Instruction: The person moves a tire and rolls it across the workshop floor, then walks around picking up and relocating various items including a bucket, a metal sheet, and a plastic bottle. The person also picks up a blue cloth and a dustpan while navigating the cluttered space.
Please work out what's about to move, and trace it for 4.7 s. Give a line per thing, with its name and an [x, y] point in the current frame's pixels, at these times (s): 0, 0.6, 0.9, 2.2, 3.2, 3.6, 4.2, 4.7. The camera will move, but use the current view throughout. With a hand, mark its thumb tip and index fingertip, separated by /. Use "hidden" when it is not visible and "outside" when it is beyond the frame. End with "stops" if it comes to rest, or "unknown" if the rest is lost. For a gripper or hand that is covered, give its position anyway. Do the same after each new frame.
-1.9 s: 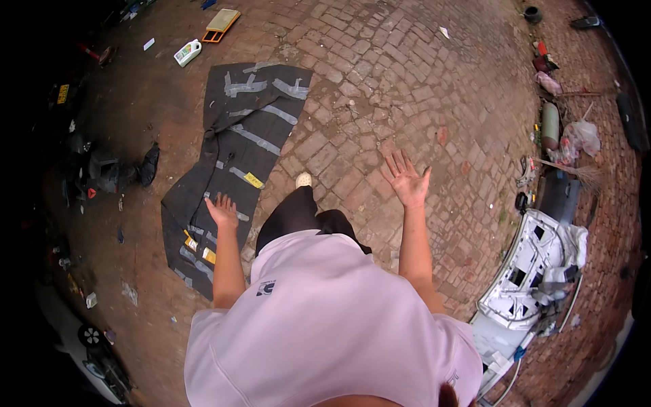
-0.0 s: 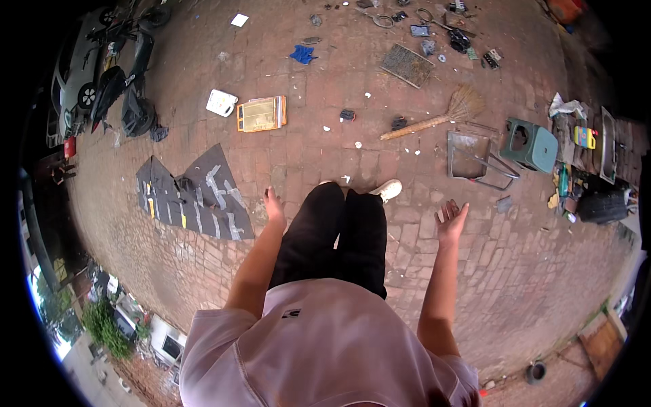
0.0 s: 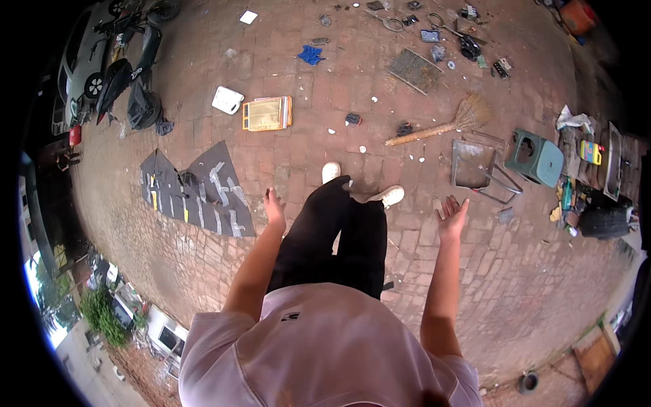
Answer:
blue cloth: [310, 54] [310, 54] [310, 54] [275, 45] [282, 33] [274, 38] [292, 57] [367, 110]
left hand: [271, 189]/[269, 189] [276, 106]/[277, 112] [244, 96]/[249, 101] [270, 40]/[273, 42] [272, 20]/[282, 26] [259, 26]/[274, 36] [284, 50]/[291, 23] [343, 84]/[382, 74]
right hand: [468, 201]/[451, 196] [398, 118]/[388, 127] [327, 69]/[332, 73] [285, 26]/[280, 44] [270, 20]/[273, 13] [277, 27]/[277, 30] [285, 36]/[286, 45] [369, 95]/[375, 95]

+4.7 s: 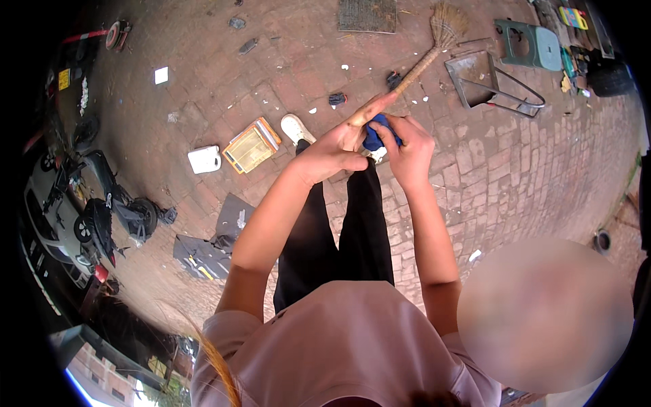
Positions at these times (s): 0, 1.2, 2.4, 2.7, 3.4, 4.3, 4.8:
blue cloth: [380, 132] [432, 177] [432, 146] [430, 143] [386, 126] [321, 86] [321, 86]
straw broom: [427, 58] [427, 58] [427, 58] [427, 58] [427, 58] [428, 60] [505, 75]
left hand: [365, 170]/[386, 94] [380, 170]/[358, 142] [448, 171]/[453, 144] [446, 150]/[449, 139] [409, 129]/[408, 124] [384, 144]/[383, 145] [529, 108]/[519, 112]
right hand: [381, 125]/[387, 120] [456, 185]/[452, 176] [464, 145]/[452, 138] [473, 155]/[441, 138] [457, 157]/[425, 130] [395, 82]/[404, 88] [457, 126]/[456, 124]

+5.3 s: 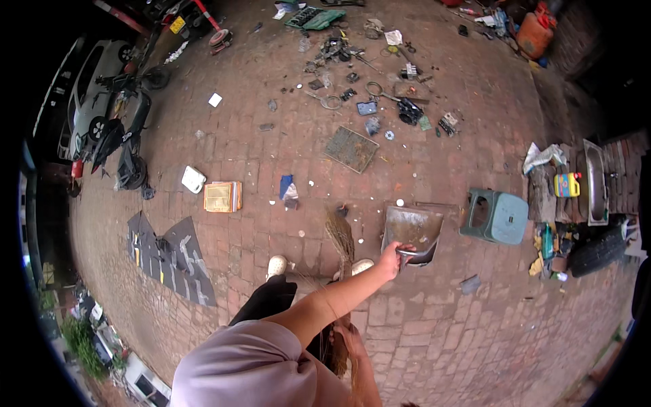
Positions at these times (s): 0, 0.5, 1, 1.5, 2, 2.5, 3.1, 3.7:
straw broom: [344, 259] [270, 321] [179, 274] [131, 279] [111, 291] [104, 279] [95, 262] [92, 242]
long-handled metal dustpan: [411, 236] [251, 204] [146, 290] [184, 361] [183, 369] [141, 332] [121, 311] [107, 287]
left hand: [399, 243]/[408, 244] [178, 255]/[188, 261] [127, 325]/[129, 324] [157, 376]/[158, 374] [156, 379]/[155, 376] [126, 350]/[125, 349] [105, 319]/[105, 319] [94, 298]/[94, 297]
right hand: [336, 327]/[335, 325] [279, 334]/[285, 336] [168, 277]/[171, 279] [130, 280]/[133, 282] [110, 292]/[113, 293] [102, 280]/[104, 281] [92, 262]/[93, 264] [89, 242]/[89, 242]

